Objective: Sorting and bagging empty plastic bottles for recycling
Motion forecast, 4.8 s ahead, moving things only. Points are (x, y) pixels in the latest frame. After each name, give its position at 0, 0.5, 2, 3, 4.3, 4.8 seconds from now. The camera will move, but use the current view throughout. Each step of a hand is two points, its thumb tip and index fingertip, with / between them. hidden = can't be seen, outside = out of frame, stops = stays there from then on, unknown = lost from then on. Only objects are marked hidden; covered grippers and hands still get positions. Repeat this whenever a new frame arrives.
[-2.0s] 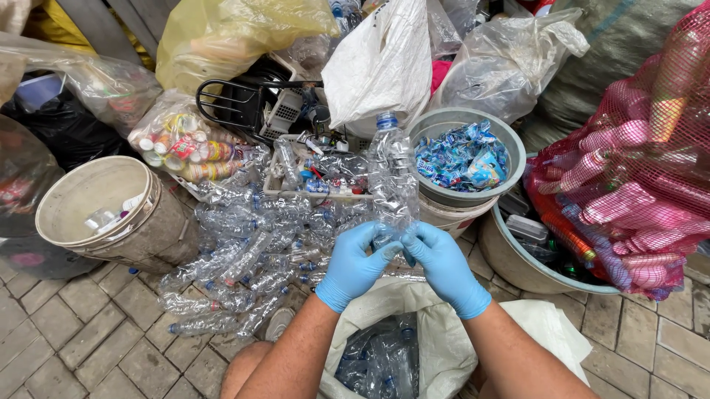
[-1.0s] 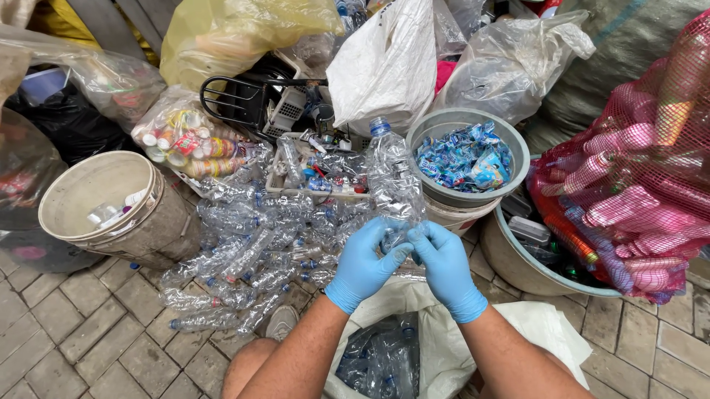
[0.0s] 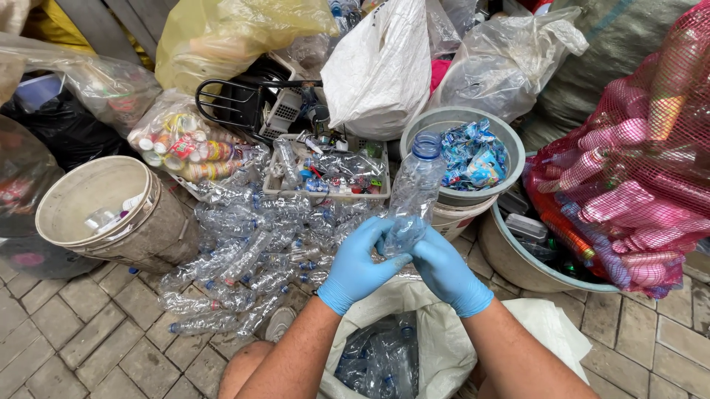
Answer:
clear plastic bottle with blue neck ring: (413, 197) (391, 181) (393, 197) (400, 206) (393, 253) (393, 267)
left hand: (412, 251)/(404, 231) (401, 238)/(391, 213) (385, 220)/(389, 209) (390, 226)/(393, 212) (392, 236)/(394, 226) (389, 228)/(390, 227)
right hand: (399, 243)/(387, 225) (407, 228)/(400, 228) (396, 228)/(396, 245) (404, 222)/(397, 231) (406, 225)/(403, 236) (397, 227)/(398, 245)

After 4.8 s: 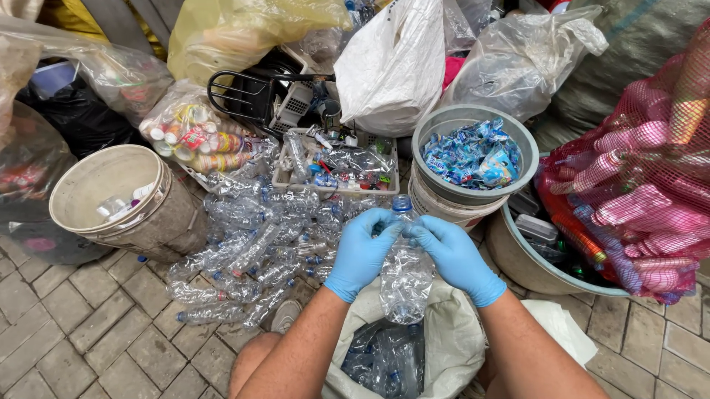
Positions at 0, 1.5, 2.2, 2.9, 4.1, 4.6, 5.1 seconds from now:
clear plastic bottle with blue neck ring: (405, 264) (366, 216) (352, 224) (359, 227) (414, 197) (390, 197) (385, 199)
left hand: (402, 224)/(402, 223) (359, 195)/(375, 178) (354, 203)/(373, 216) (366, 193)/(383, 215) (399, 265)/(422, 205) (442, 254)/(431, 227) (420, 254)/(412, 237)
right hand: (410, 224)/(410, 242) (385, 238)/(376, 267) (371, 262)/(384, 289) (378, 262)/(373, 287) (404, 233)/(396, 267) (397, 255)/(390, 266) (396, 245)/(388, 263)

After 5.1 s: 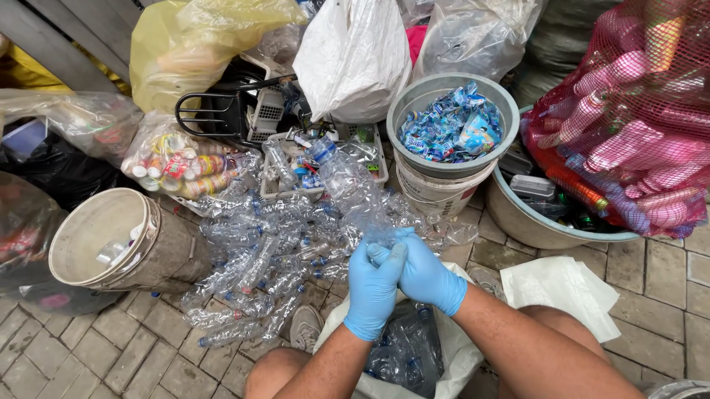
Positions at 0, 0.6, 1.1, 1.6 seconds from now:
clear plastic bottle with blue neck ring: (355, 197) (326, 234) (318, 233) (346, 226)
left hand: (402, 244)/(394, 229) (279, 201)/(322, 192) (278, 186)/(292, 199) (333, 195)/(341, 195)
right hand: (373, 243)/(369, 262) (345, 276)/(378, 290) (336, 276)/(368, 288) (350, 256)/(360, 240)

